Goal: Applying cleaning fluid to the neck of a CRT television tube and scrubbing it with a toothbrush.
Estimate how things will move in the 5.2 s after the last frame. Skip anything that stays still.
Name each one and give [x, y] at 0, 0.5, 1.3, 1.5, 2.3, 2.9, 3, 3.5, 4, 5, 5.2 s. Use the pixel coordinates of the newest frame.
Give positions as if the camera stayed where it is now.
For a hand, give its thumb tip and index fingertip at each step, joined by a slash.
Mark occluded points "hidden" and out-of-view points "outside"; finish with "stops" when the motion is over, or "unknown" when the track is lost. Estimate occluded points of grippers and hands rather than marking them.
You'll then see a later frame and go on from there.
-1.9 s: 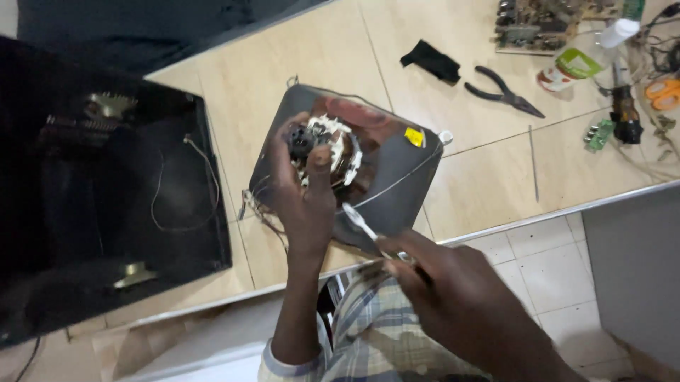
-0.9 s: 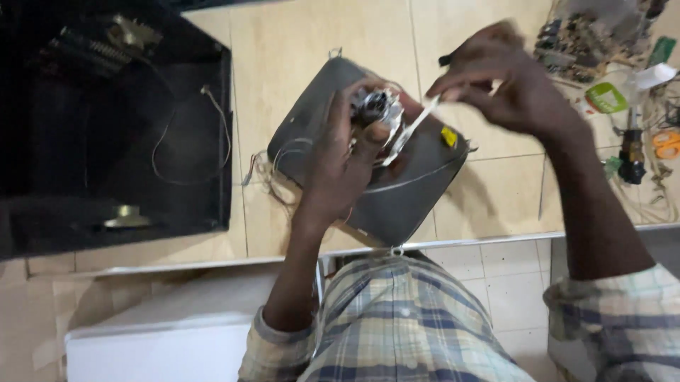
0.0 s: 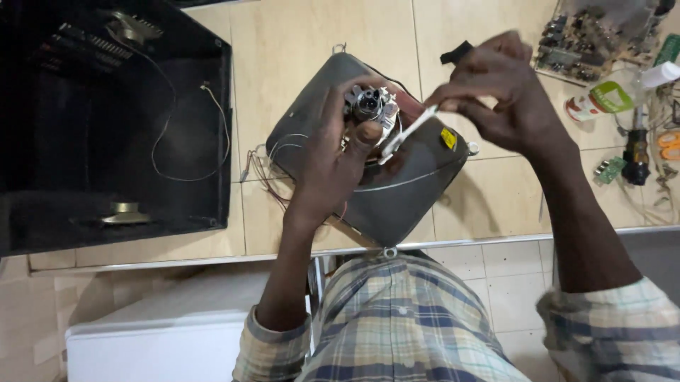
grey CRT television tube: [369, 147] [384, 152] [395, 145] [392, 144] [398, 141] [413, 137] [412, 135] [418, 132] [427, 134] [440, 135] [445, 135]
white and green toothbrush: [429, 111] [422, 126] [430, 110] [426, 126] [451, 126] [426, 115] [474, 71] [450, 111] [435, 100] [434, 114] [453, 63]
left hand: [371, 126]/[380, 81] [379, 127]/[386, 84] [381, 120]/[386, 81] [378, 119]/[383, 80] [384, 124]/[387, 82] [392, 115]/[392, 77] [389, 113]/[388, 77] [391, 112]/[390, 75] [402, 115]/[398, 77] [400, 116]/[402, 82] [406, 112]/[414, 79]
right hand: [442, 104]/[428, 98] [447, 105]/[428, 109] [447, 93]/[430, 98] [442, 114]/[427, 110] [459, 124]/[449, 117] [450, 99]/[435, 96] [483, 71]/[468, 75] [458, 103]/[444, 100] [456, 88]/[446, 94] [449, 97]/[435, 93] [458, 64]/[448, 62]

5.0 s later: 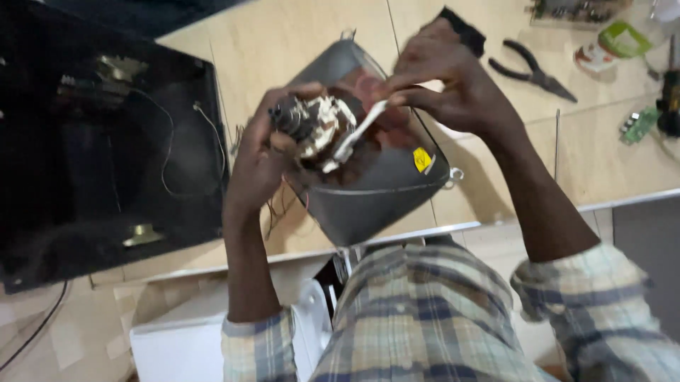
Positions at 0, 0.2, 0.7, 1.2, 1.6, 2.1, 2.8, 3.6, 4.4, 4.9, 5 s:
grey CRT television tube: [354, 142] [357, 142] [355, 132] [372, 129] [367, 133] [355, 139] [345, 144] [328, 154] [313, 159] stops
white and green toothbrush: [378, 108] [385, 52] [393, 63] [370, 104] [366, 98] [389, 48] [382, 79] [365, 133] [401, 118] [398, 159] [375, 157]
left hand: [282, 139]/[317, 90] [287, 134]/[324, 86] [318, 87]/[315, 96] [326, 96]/[338, 102] [312, 100]/[317, 95] [300, 94]/[315, 110] [302, 99]/[314, 112] [300, 99]/[307, 112] [304, 109]/[306, 113] stops
right hand: [388, 89]/[378, 86] [389, 53]/[382, 51] [399, 62]/[387, 66] [381, 84]/[365, 89] [375, 79]/[363, 80] [387, 45]/[379, 49] [383, 71]/[371, 83] [386, 111]/[380, 119] [401, 118]/[395, 113] [410, 150]/[407, 142] [388, 156]/[383, 144]

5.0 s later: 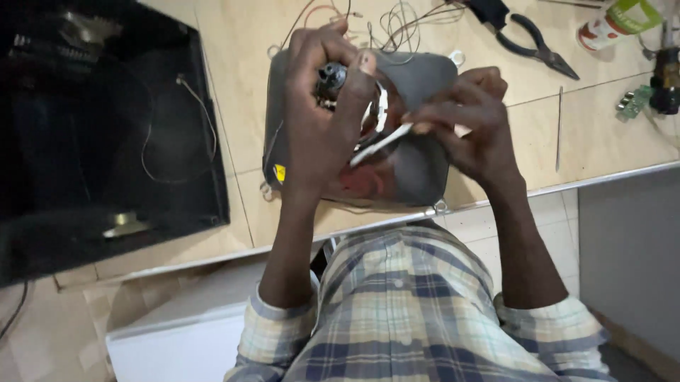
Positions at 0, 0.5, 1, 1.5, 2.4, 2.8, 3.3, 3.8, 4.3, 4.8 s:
grey CRT television tube: [361, 125] [348, 127] [333, 131] [324, 129] [338, 123] [348, 117] [364, 100] [394, 93] [405, 81] [403, 76]
white and green toothbrush: [404, 129] [396, 168] [402, 168] [398, 145] [432, 109] [436, 91] [433, 103] [444, 83] [421, 89] [425, 73]
left hand: [363, 62]/[356, 73] [356, 80]/[358, 70] [324, 101]/[353, 73] [343, 81]/[349, 74] [347, 83]/[365, 81] [351, 80]/[366, 82] [348, 74]/[370, 80] [366, 66]/[378, 77] [366, 71]/[381, 83] [369, 70]/[386, 72]
right hand: [420, 127]/[412, 116] [416, 159]/[409, 155] [415, 158]/[411, 157] [405, 150]/[405, 143] [448, 101]/[443, 104] [441, 88]/[436, 85] [447, 93]/[434, 87] [449, 85]/[438, 79] [434, 80]/[426, 77] [428, 74]/[432, 69]

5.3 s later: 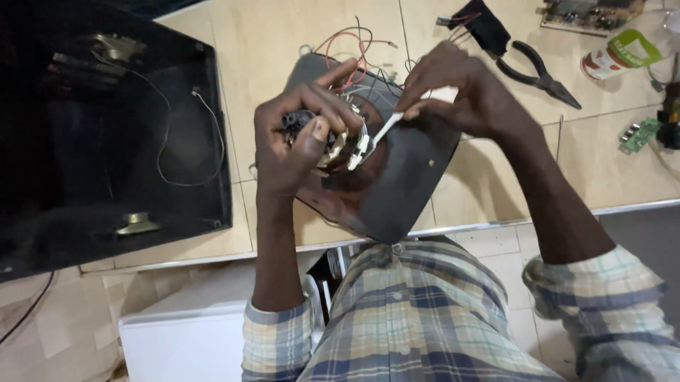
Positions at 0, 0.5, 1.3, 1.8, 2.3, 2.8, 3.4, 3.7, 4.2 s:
grey CRT television tube: [361, 144] [360, 146] [354, 151] [342, 151] [344, 145] [344, 140] [349, 140] [359, 133] [368, 145]
white and green toothbrush: [395, 118] [415, 122] [409, 183] [388, 186] [397, 182] [388, 177] [407, 183] [396, 173] [394, 169]
left hand: [326, 120]/[343, 133] [338, 111]/[349, 122] [326, 115]/[341, 120] [322, 112]/[337, 120] [327, 110]/[340, 114] [332, 114]/[343, 115] [328, 108]/[342, 119] [328, 106]/[341, 115] [331, 115]/[345, 127]
right hand: [406, 116]/[398, 113] [421, 129]/[422, 119] [419, 199]/[413, 173] [392, 208]/[391, 177] [405, 195]/[390, 179] [401, 190]/[382, 172] [418, 190]/[402, 176] [407, 183]/[383, 191] [402, 165]/[395, 192]

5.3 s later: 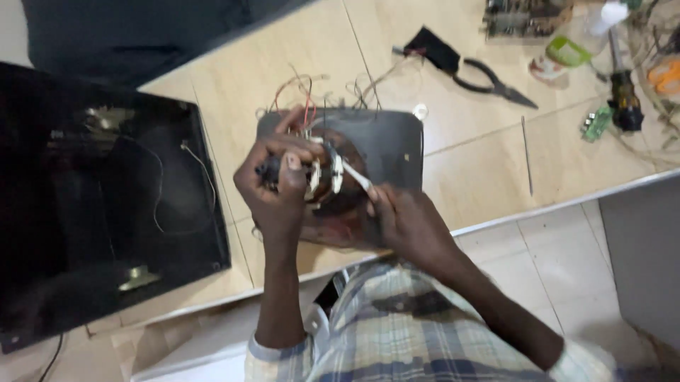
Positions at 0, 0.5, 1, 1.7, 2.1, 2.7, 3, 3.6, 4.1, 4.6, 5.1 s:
grey CRT television tube: [338, 177] [343, 177] [331, 183] [337, 176] [342, 178] [336, 169] [329, 170] [325, 174] [317, 172] stops
white and green toothbrush: [368, 187] [399, 199] [388, 180] [418, 146] [423, 181] [412, 189] [391, 186] [386, 168] [400, 159] [370, 181] [391, 163]
left hand: [296, 152]/[309, 161] [301, 156]/[315, 167] [294, 157]/[308, 167] [295, 153]/[309, 164] [295, 152]/[311, 162] [280, 145]/[293, 147] [287, 135]/[294, 139] [276, 126]/[290, 133] [264, 140]/[276, 139] [286, 142]/[277, 138] [273, 131]/[283, 141]
right hand: [372, 190]/[375, 214] [402, 205]/[404, 215] [396, 197]/[389, 170] [419, 167]/[412, 151] [427, 198]/[423, 183] [423, 206]/[413, 183] [399, 204]/[383, 172] [391, 193]/[375, 170] [413, 179]/[399, 160] [386, 200]/[371, 173] [393, 188]/[380, 162]

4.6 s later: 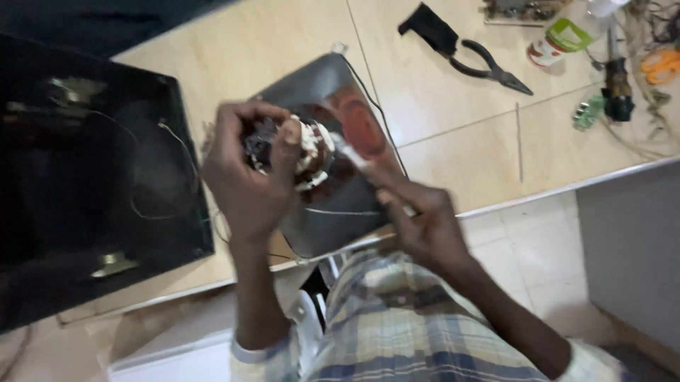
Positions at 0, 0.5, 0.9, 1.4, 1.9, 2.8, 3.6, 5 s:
grey CRT television tube: [319, 155] [317, 157] [311, 162] [305, 164] [302, 162] [275, 163] [265, 176] [243, 191]
white and green toothbrush: [370, 171] [393, 152] [351, 176] [379, 159] [387, 153] [375, 157] [348, 170] [317, 154]
left hand: [288, 124]/[276, 120] [273, 111]/[282, 123] [270, 111]/[271, 129] [285, 115]/[265, 121] [276, 114]/[280, 120] [256, 133]/[248, 120] [252, 152]/[233, 135] [250, 186]/[219, 148]
right hand: [386, 190]/[372, 162] [394, 178]/[382, 151] [385, 172]/[366, 143] [379, 179]/[366, 158] [386, 181]/[373, 154] [379, 191]/[369, 160] [359, 189]/[349, 164] [331, 185]/[321, 153]

